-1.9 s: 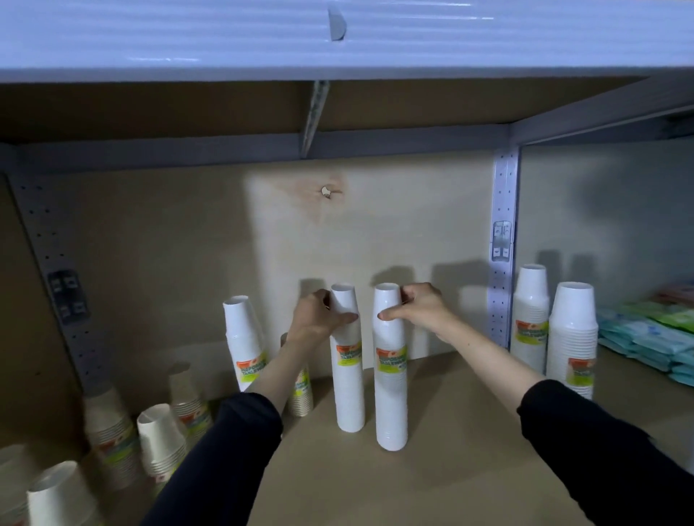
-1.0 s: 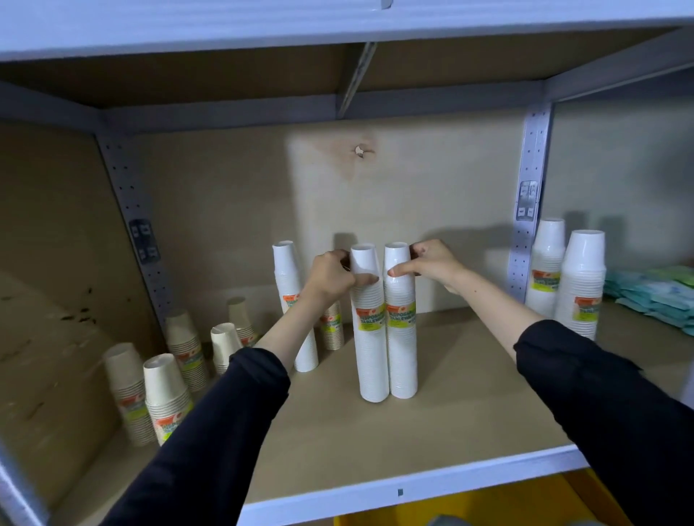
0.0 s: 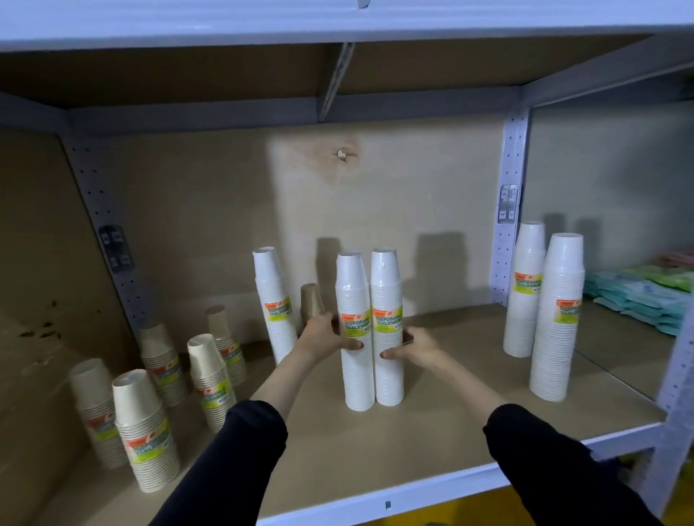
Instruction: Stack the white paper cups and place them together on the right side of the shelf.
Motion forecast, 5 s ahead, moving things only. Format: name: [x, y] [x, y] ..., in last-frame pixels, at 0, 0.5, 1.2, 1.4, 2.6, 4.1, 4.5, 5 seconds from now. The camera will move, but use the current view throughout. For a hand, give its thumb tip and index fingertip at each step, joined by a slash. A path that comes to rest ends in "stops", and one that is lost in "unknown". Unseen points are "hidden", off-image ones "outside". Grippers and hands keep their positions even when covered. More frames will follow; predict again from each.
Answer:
sleeve of white paper cups: [387, 328] [378, 262] stops
sleeve of white paper cups: [525, 291] [525, 291] [525, 291] [523, 290] [482, 317] [358, 361] [360, 355] [364, 355]
sleeve of white paper cups: [558, 318] [558, 318] [558, 318] [560, 317] [525, 318] [394, 351] [397, 347] [399, 345]
left hand: [359, 346]/[346, 325] [393, 361]/[387, 346] [519, 265]/[495, 253] [533, 246]/[498, 236] [503, 268]/[479, 259] [369, 368]/[353, 337] [371, 367]/[352, 340] [375, 363]/[358, 334]
right hand: [386, 360]/[390, 342] [448, 316]/[452, 299] [569, 246]/[578, 224] [559, 247]/[577, 226] [513, 249]/[518, 238] [384, 341]/[389, 315] [387, 341]/[396, 317] [386, 338]/[396, 316]

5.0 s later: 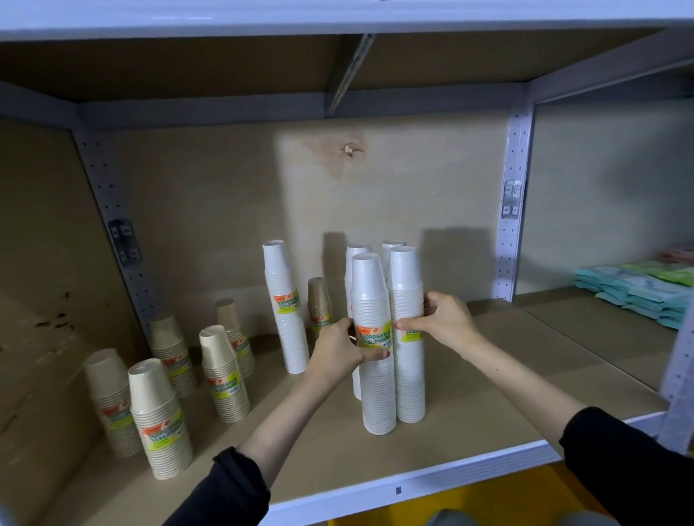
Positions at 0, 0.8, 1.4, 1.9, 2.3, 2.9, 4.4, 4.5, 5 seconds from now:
sleeve of white paper cups: [286, 308] [286, 308] [286, 308] [286, 308] [286, 308] [286, 308] [333, 354] [353, 358] [407, 363]
left hand: [386, 353]/[367, 325] [385, 370]/[363, 340] [336, 379]/[332, 357] [283, 410]/[284, 400] [282, 400]/[278, 396] [281, 396]/[277, 394] [301, 412]/[297, 403] [314, 412]/[308, 404] [337, 410]/[333, 404]
right hand: [396, 329]/[405, 307] [401, 367]/[407, 345] [416, 309]/[426, 286] [388, 218]/[393, 197] [333, 215]/[340, 194] [275, 223]/[289, 206] [302, 275]/[322, 262] [324, 270]/[345, 258] [379, 284]/[400, 266]

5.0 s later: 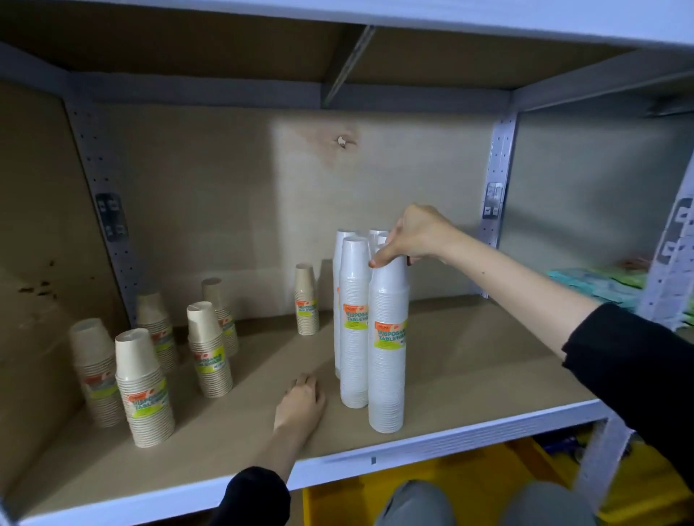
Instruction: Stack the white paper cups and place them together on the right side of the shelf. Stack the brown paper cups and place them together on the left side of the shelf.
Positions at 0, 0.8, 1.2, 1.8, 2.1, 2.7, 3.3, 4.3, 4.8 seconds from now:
sleeve of white paper cups: [388, 342] [387, 336] [385, 336] [384, 323] stops
sleeve of brown paper cups: [209, 350] [209, 350] [209, 350] [209, 350] [209, 350] [209, 350] [201, 340] [232, 351] [230, 349]
sleeve of brown paper cups: [221, 316] [221, 316] [221, 316] [221, 316] [221, 316] [221, 316] [229, 316] [265, 350] [263, 343]
left hand: [318, 388]/[314, 384] [319, 387]/[315, 383] [318, 388]/[313, 384] [287, 369]/[287, 364] [239, 319]/[242, 310] [202, 307]/[191, 295] [208, 311]/[202, 296] [241, 322]/[235, 307] [243, 323]/[236, 305]
right hand: [366, 264]/[386, 250] [369, 261]/[384, 252] [366, 256]/[379, 251] [334, 202]/[354, 201] [275, 218]/[285, 216] [211, 273]/[223, 267] [217, 287]/[232, 279] [254, 320]/[270, 304] [252, 318]/[272, 302]

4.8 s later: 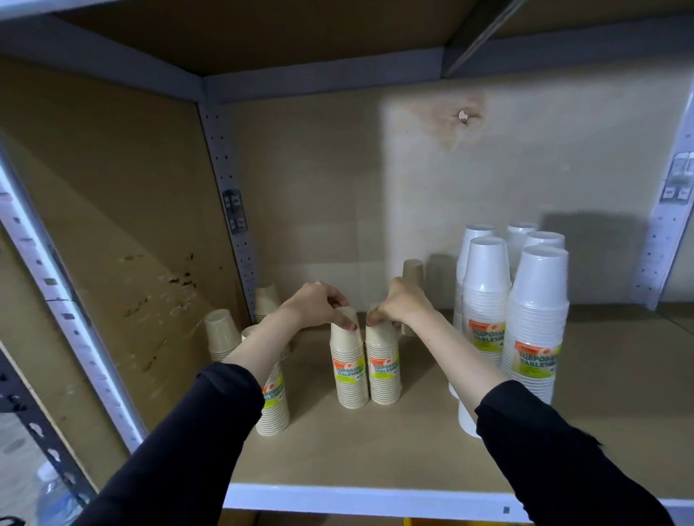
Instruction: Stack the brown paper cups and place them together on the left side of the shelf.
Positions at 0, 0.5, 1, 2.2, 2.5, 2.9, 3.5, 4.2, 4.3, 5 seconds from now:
sleeve of brown paper cups: [349, 361] [342, 319] stops
sleeve of brown paper cups: [383, 359] [371, 339] stops
sleeve of brown paper cups: [269, 309] [269, 309] [271, 316] [254, 217] [253, 251] [333, 398] [348, 414] [335, 410] [336, 411] [341, 416]
sleeve of brown paper cups: [413, 282] [413, 282] [410, 300] [326, 223] [334, 251] [385, 389] [392, 417] [377, 406] [379, 405] [383, 417]
left hand: [355, 326]/[346, 305] [298, 282]/[293, 265] [269, 291]/[261, 273] [263, 193]/[258, 165] [266, 190]/[261, 164] [343, 320]/[345, 294] [354, 349]/[355, 328] [347, 349]/[342, 322] [349, 347]/[342, 322] [356, 346]/[351, 319]
right hand: [364, 322]/[387, 308] [374, 252]/[383, 243] [402, 261]/[406, 254] [320, 176]/[332, 157] [324, 186]/[345, 172] [360, 311]/[384, 290] [368, 355]/[384, 336] [363, 349]/[377, 330] [365, 348]/[378, 328] [366, 339]/[380, 324]

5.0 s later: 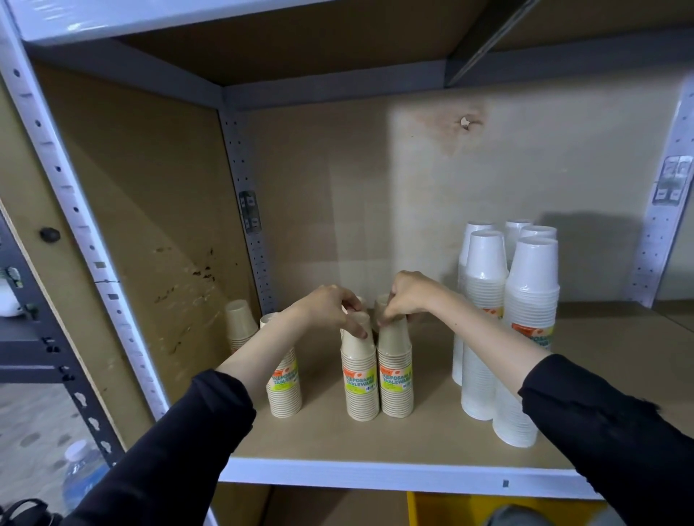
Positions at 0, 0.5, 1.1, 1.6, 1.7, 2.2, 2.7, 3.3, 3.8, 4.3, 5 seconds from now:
sleeve of brown paper cups: [360, 369] [356, 321] stops
sleeve of brown paper cups: [396, 368] [392, 318] stops
sleeve of brown paper cups: [242, 328] [242, 328] [243, 347] [250, 381] [265, 391] [360, 408] [363, 402] [363, 398] [362, 398] [363, 395] [360, 392]
sleeve of brown paper cups: [282, 370] [282, 370] [280, 368] [307, 382] [319, 388] [402, 393] [405, 393] [403, 391] stops
left hand: [366, 331]/[361, 308] [263, 280]/[267, 275] [248, 309]/[233, 307] [265, 341]/[248, 328] [278, 345]/[267, 329] [360, 357]/[351, 341] [366, 357]/[359, 340] [362, 397]/[354, 360] [365, 427]/[357, 388] [389, 475]/[369, 406] [385, 452]/[360, 394]
right hand: [375, 325]/[388, 312] [307, 293]/[313, 282] [260, 328]/[273, 320] [285, 341]/[300, 328] [301, 341]/[316, 329] [382, 343]/[396, 329] [381, 359]/[405, 347] [391, 385]/[411, 373] [398, 430]/[408, 397] [385, 457]/[401, 389] [384, 452]/[404, 386]

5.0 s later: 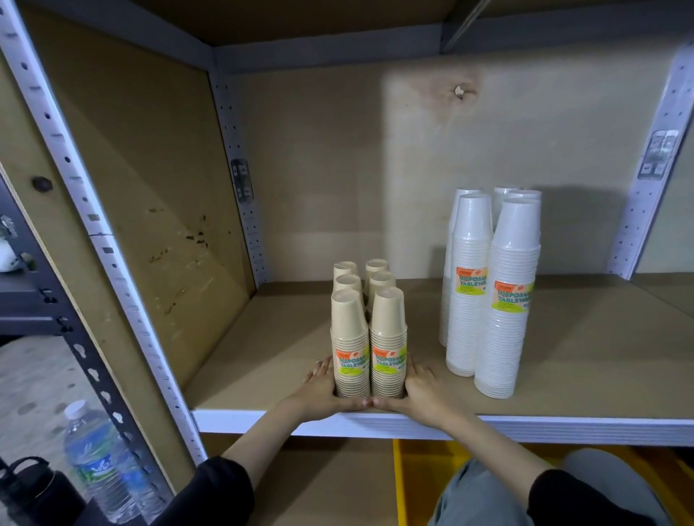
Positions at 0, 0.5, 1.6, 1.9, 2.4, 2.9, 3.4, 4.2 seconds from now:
left hand: [373, 403]/[351, 355] [370, 405]/[349, 357] [370, 407]/[347, 356] [363, 415]/[338, 358] [333, 413]/[318, 399] [451, 410]/[439, 392] [487, 402]/[436, 350] [501, 401]/[444, 343]
right hand: [372, 400]/[392, 348] [372, 399]/[393, 349] [362, 400]/[393, 348] [383, 412]/[406, 356] [407, 398]/[419, 388] [487, 409]/[489, 412] [493, 403]/[531, 354] [508, 394]/[502, 342]

